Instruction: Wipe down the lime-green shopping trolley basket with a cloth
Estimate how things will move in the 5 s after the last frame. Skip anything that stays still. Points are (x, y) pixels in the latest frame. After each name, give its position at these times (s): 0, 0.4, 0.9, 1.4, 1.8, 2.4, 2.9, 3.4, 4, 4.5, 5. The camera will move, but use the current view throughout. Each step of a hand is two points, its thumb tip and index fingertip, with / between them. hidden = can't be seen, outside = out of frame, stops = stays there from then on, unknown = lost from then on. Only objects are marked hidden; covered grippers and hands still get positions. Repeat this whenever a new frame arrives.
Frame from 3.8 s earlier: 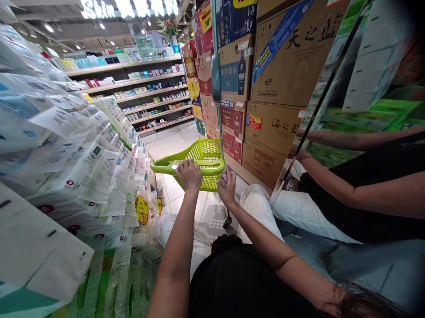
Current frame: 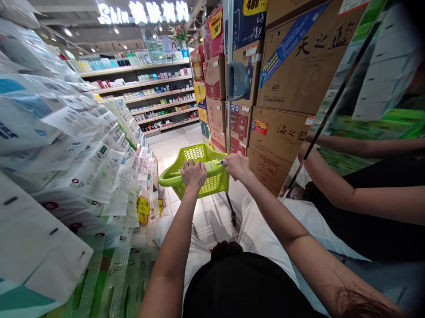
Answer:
pale purple cloth: (224, 163) (223, 159) (216, 165) (218, 168) (220, 168) (237, 168) (233, 170) (238, 159) (234, 144) (237, 158) (233, 161)
left hand: (202, 164)/(201, 166) (200, 165)/(199, 168) (201, 164)/(201, 166) (201, 164)/(201, 165) (202, 164)/(201, 165) (202, 164)/(201, 165) (203, 163)/(202, 164) (202, 164)/(201, 165) (201, 166)/(201, 167) (201, 166)/(200, 167) (194, 166)/(193, 172)
right hand: (226, 166)/(223, 165) (223, 164)/(224, 163) (220, 168)/(220, 165) (224, 172)/(218, 164) (225, 176)/(219, 163) (234, 172)/(237, 161) (230, 175)/(231, 162) (237, 162)/(232, 156) (228, 145)/(232, 140) (239, 164)/(234, 160) (235, 166)/(229, 160)

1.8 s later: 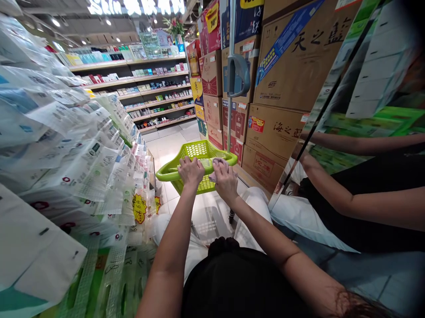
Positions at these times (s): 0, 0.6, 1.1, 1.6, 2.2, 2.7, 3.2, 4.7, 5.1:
pale purple cloth: (217, 166) (234, 166) (230, 168) (235, 157) (231, 141) (234, 155) (230, 159) (220, 171) (228, 164)
left hand: (199, 161)/(198, 163) (199, 162)/(199, 163) (200, 161)/(199, 162) (199, 162)/(198, 163) (198, 164)/(198, 165) (198, 164)/(197, 165) (191, 164)/(190, 170) (196, 164)/(193, 176) (195, 165)/(193, 176)
right hand: (222, 174)/(217, 161) (231, 170)/(234, 158) (227, 173)/(228, 160) (234, 160)/(229, 154) (225, 143)/(229, 138) (236, 161)/(231, 158) (232, 164)/(226, 157) (216, 177)/(216, 168) (228, 169)/(224, 158)

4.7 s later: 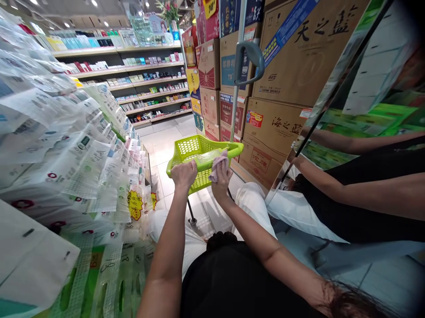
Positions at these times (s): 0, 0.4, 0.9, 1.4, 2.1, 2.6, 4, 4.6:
pale purple cloth: (218, 166) (227, 159) (207, 158) (200, 156) (205, 151) (197, 157) (237, 151) (240, 150)
left hand: (194, 159)/(190, 171) (193, 160)/(191, 172) (195, 161)/(193, 171) (195, 165)/(196, 170) (201, 165)/(201, 169) (200, 166)/(200, 167) (201, 162)/(198, 172) (201, 165)/(198, 174)
right hand: (214, 173)/(215, 163) (226, 165)/(223, 153) (212, 160)/(207, 156) (202, 157)/(203, 157) (205, 155)/(207, 150) (200, 160)/(199, 160) (235, 158)/(232, 147) (237, 157)/(238, 145)

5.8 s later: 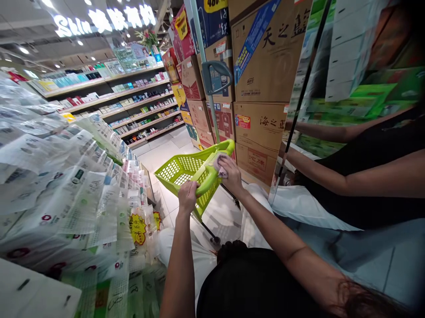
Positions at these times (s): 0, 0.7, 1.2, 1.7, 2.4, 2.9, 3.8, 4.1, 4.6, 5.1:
lime-green shopping trolley: (192, 176) (188, 179) (185, 179) (185, 180) (186, 177) (186, 179) (182, 185) (184, 186) (188, 186) (188, 186)
pale purple cloth: (220, 165) (214, 167) (214, 168) (218, 170) (224, 173) (224, 172) (223, 170) (221, 171) (221, 170) (217, 176)
left hand: (193, 183)/(201, 190) (194, 181)/(199, 188) (197, 181)/(203, 185) (196, 181)/(201, 186) (195, 182)/(200, 187) (197, 180)/(203, 185) (197, 179)/(202, 185) (204, 178)/(208, 184) (203, 182)/(207, 188) (203, 182)/(206, 188)
right hand: (220, 174)/(214, 163) (218, 175)/(208, 170) (219, 171)/(213, 174) unknown

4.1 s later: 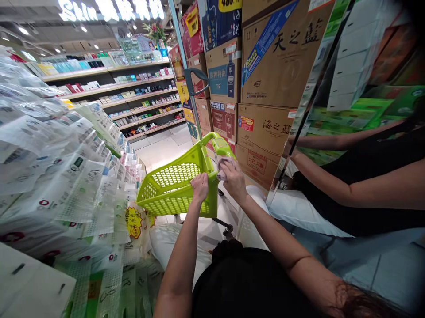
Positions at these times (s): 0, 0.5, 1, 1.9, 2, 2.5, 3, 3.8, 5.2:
pale purple cloth: (222, 169) (223, 168) (218, 174) (222, 193) (220, 188) (219, 183) (221, 181) (227, 177) (224, 177)
right hand: (222, 176)/(215, 166) (226, 173)/(220, 163) (222, 179)/(214, 171) (222, 197)/(215, 189) (222, 195)/(215, 186) (219, 191)/(215, 182) (221, 191)/(217, 183) (226, 185)/(229, 173) (224, 184)/(221, 176)

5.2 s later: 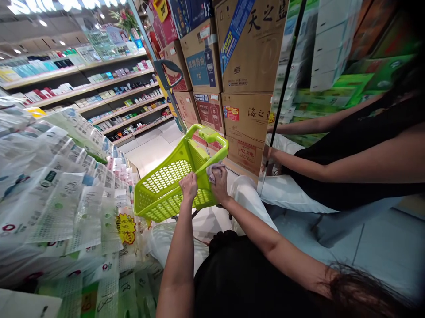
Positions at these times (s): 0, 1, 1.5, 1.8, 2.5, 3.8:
pale purple cloth: (214, 172) (215, 153) (199, 165) (211, 151) (205, 172) (207, 164)
left hand: (194, 175)/(197, 181) (190, 177)/(193, 182) (185, 184)/(188, 189) (188, 182)/(191, 187) (188, 183)/(191, 188) (188, 187)/(192, 191)
right hand: (215, 180)/(211, 172) (215, 163)/(209, 155) (204, 167)/(198, 166) (212, 158)/(207, 155) (205, 178)/(203, 173) (206, 171)/(202, 167)

